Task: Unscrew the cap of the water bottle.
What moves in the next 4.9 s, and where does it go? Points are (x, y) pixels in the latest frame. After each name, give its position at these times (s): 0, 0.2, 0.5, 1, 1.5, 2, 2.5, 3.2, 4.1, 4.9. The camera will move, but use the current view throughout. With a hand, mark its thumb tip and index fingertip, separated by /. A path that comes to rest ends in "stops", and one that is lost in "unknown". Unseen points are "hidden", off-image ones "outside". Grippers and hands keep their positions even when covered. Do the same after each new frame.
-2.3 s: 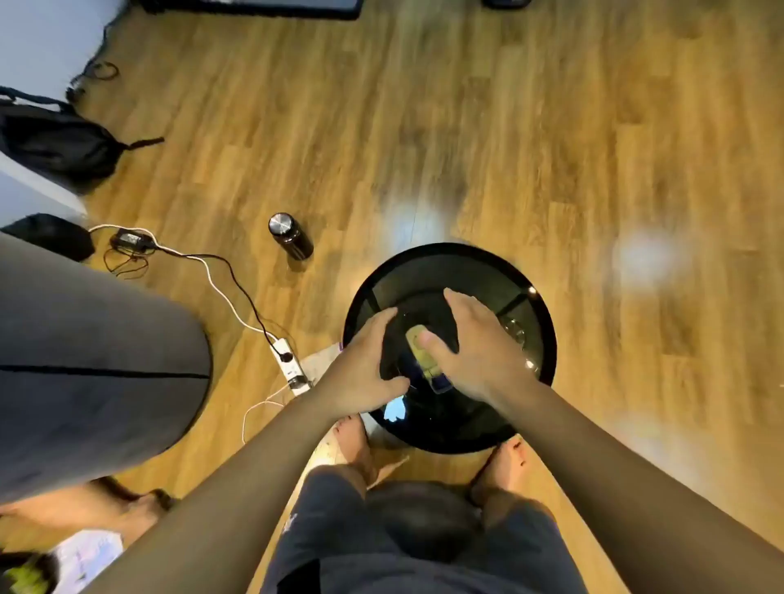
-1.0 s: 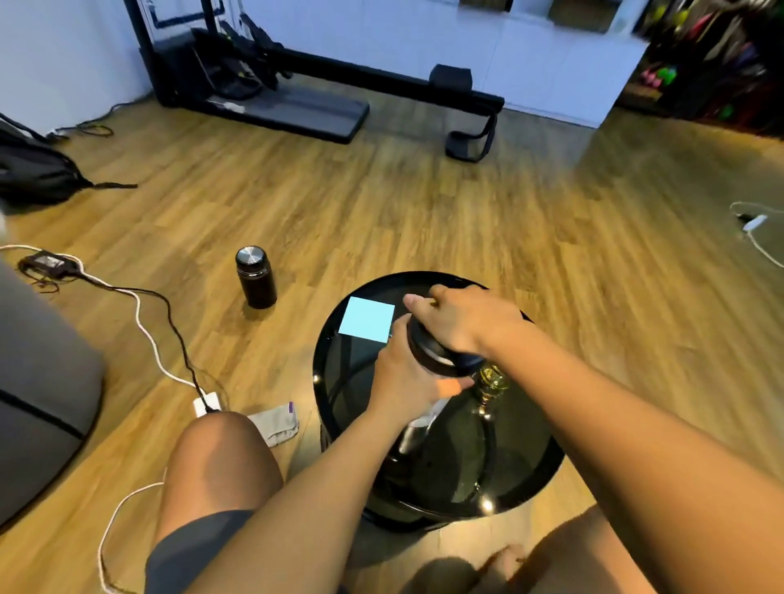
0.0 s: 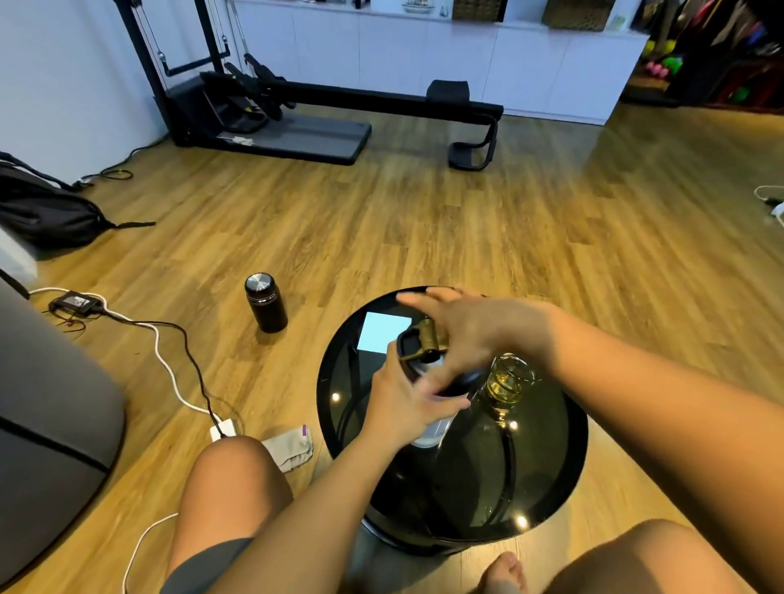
left hand: (468, 401)/(414, 341) (469, 404)/(418, 342) (468, 404)/(424, 352) (466, 405)/(416, 344) (467, 406)/(419, 346) (468, 404)/(420, 343) (468, 404)/(423, 347) stops
right hand: (416, 363)/(408, 291) (405, 322)/(436, 325) (409, 360)/(387, 364) (436, 384)/(403, 325) (404, 331)/(419, 315) (410, 312)/(437, 311) (390, 324)/(413, 299) (392, 329)/(425, 306) (408, 363)/(414, 336) (433, 393)/(412, 359)

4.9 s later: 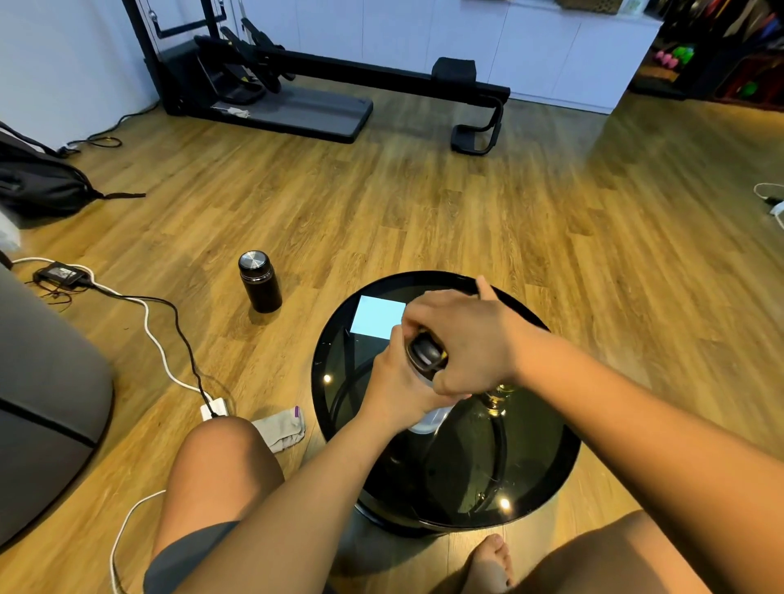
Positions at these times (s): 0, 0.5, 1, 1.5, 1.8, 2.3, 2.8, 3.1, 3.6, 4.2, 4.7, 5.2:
translucent plastic shaker bottle: (430, 414) (432, 406) (422, 429) (434, 408) (434, 408) (434, 408) (432, 408) (431, 415) (433, 408) stops
left hand: (465, 388)/(427, 333) (468, 389)/(421, 333) (439, 388)/(420, 356) (467, 390)/(424, 334) (457, 378)/(425, 343) (467, 392)/(425, 339) (470, 392)/(424, 331) (468, 392)/(432, 339) (470, 394)/(424, 338) (466, 387)/(431, 342) (450, 394)/(428, 349) (472, 395)/(431, 343)
right hand: (435, 379)/(414, 344) (405, 340)/(438, 298) (395, 405)/(389, 378) (428, 364)/(423, 310) (408, 414)/(409, 382) (438, 367)/(425, 329) (412, 307)/(436, 289) (421, 354)/(415, 347) (411, 313)/(452, 300) (408, 341)/(418, 316) (390, 363)/(411, 352) (433, 335)/(442, 301)

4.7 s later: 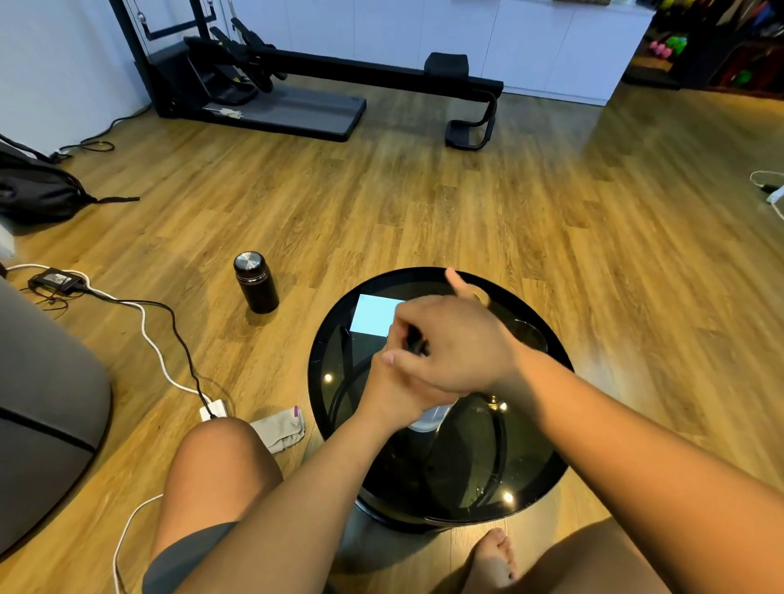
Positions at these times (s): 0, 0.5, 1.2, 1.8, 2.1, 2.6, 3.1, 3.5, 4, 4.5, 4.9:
translucent plastic shaker bottle: (430, 412) (431, 406) (431, 408) (435, 407) (435, 416) (439, 407) (442, 408) stops
black bottle cap with gold flip top: (439, 342) (441, 340) (440, 341) (446, 339) (440, 343) (451, 342) (453, 346) (456, 349) (455, 347) stops
left hand: (446, 390)/(423, 345) (467, 389)/(425, 338) (467, 389)/(425, 333) (473, 391)/(428, 333) (456, 388)/(434, 341) (474, 393)/(433, 339) (474, 402)/(428, 318) (479, 401)/(437, 315) (478, 403)/(433, 326) (476, 404)/(442, 335) (481, 404)/(439, 319)
right hand: (383, 360)/(405, 348) (426, 330)/(435, 296) (396, 320)/(423, 308) (419, 308)/(446, 292) (380, 353)/(412, 350) (434, 350)/(440, 297) (417, 300)/(444, 290) (429, 339)/(395, 282) (413, 339)/(453, 309) (403, 313)/(425, 278) (448, 373)/(391, 293)

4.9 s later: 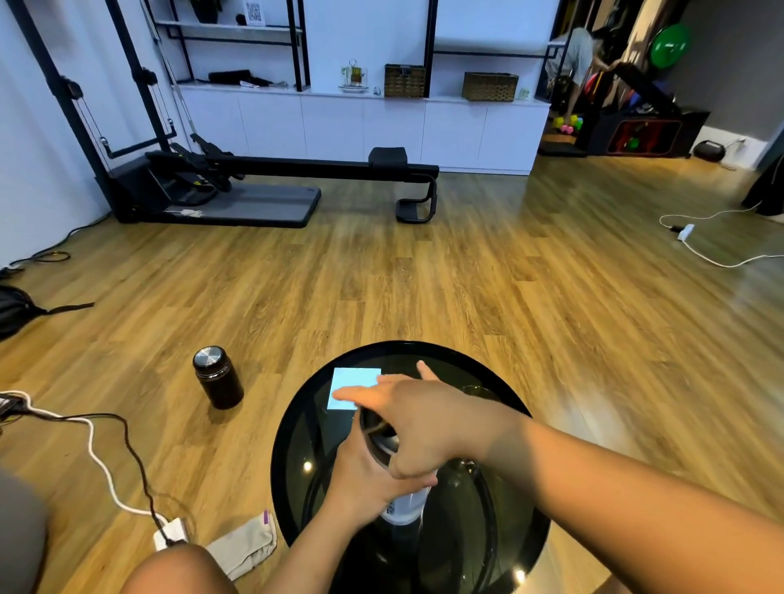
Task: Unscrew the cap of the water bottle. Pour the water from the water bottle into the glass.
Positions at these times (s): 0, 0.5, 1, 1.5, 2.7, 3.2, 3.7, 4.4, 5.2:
translucent plastic shaker bottle: (405, 500) (402, 497) (405, 495) hidden (416, 460) (436, 424) (426, 404) (415, 400) (418, 396)
black bottle cap with gold flip top: (398, 431) (402, 433) (407, 429) (398, 443) (525, 483) (493, 501) (485, 498) (482, 500) (479, 501)
left hand: (439, 484)/(390, 400) (437, 484)/(395, 414) (435, 484)/(394, 420) (431, 487)/(400, 426) (450, 482)/(401, 407) (455, 450)/(458, 382) (448, 436)/(463, 375) (439, 433)/(452, 373) (439, 430)/(454, 372)
right hand: (399, 458)/(337, 384) (365, 401)/(386, 379) (353, 411)/(367, 352) (398, 480)/(346, 431) (550, 474)/(511, 469) (515, 479)/(481, 478) (506, 472)/(475, 475) stops

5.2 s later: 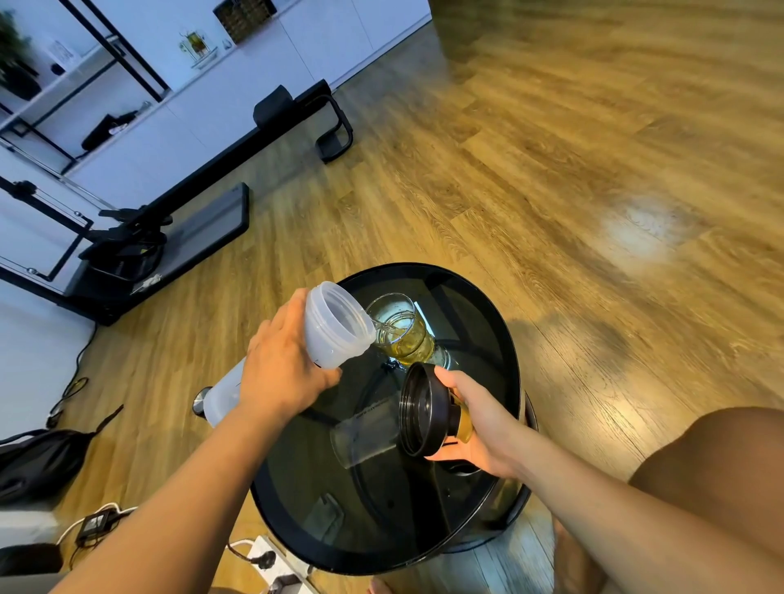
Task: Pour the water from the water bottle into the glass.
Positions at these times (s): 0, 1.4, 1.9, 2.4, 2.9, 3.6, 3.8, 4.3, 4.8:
translucent plastic shaker bottle: (292, 355) (284, 353) (283, 349) (281, 349) (279, 348) (278, 345) (278, 344) stops
left hand: (341, 372)/(321, 306) (335, 370)/(315, 296) (335, 366)/(315, 293) (334, 365)/(314, 291) (333, 367)/(313, 290) (330, 365)/(310, 288) (332, 364)/(311, 287) stops

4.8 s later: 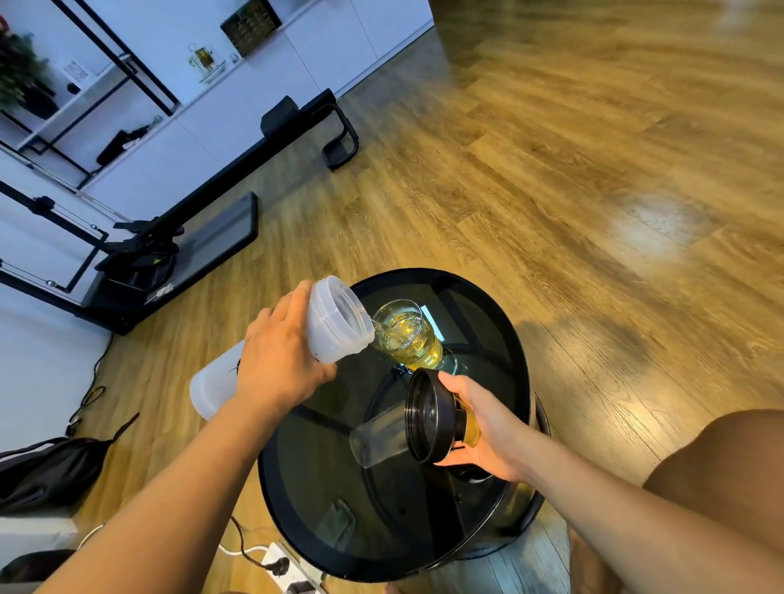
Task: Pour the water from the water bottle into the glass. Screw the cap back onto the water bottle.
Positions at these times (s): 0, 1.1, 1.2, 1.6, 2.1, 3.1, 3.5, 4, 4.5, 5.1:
translucent plastic shaker bottle: (284, 348) (278, 343) (276, 341) (273, 337) (262, 312) (305, 375) (299, 437) (307, 448) (321, 461) (313, 498)
black bottle cap with gold flip top: (437, 416) (436, 418) (436, 418) (435, 419) (436, 419) (429, 418) (429, 439) (344, 415) (239, 448) (230, 446)
left hand: (339, 367)/(317, 291) (330, 361)/(312, 285) (329, 360)/(312, 282) (328, 358)/(315, 279) (319, 342)/(318, 261) (336, 373)/(255, 344) (331, 445)/(253, 415) (346, 454)/(265, 426) (343, 449)/(274, 413) (326, 452)/(254, 399)
right hand: (438, 380)/(431, 393) (436, 381)/(432, 390) (436, 381)/(432, 390) (434, 381)/(433, 390) (434, 381)/(431, 391) (422, 389)/(409, 397) (438, 402)/(411, 423) (327, 429)/(326, 374) (263, 504)/(210, 425) (237, 506)/(207, 421)

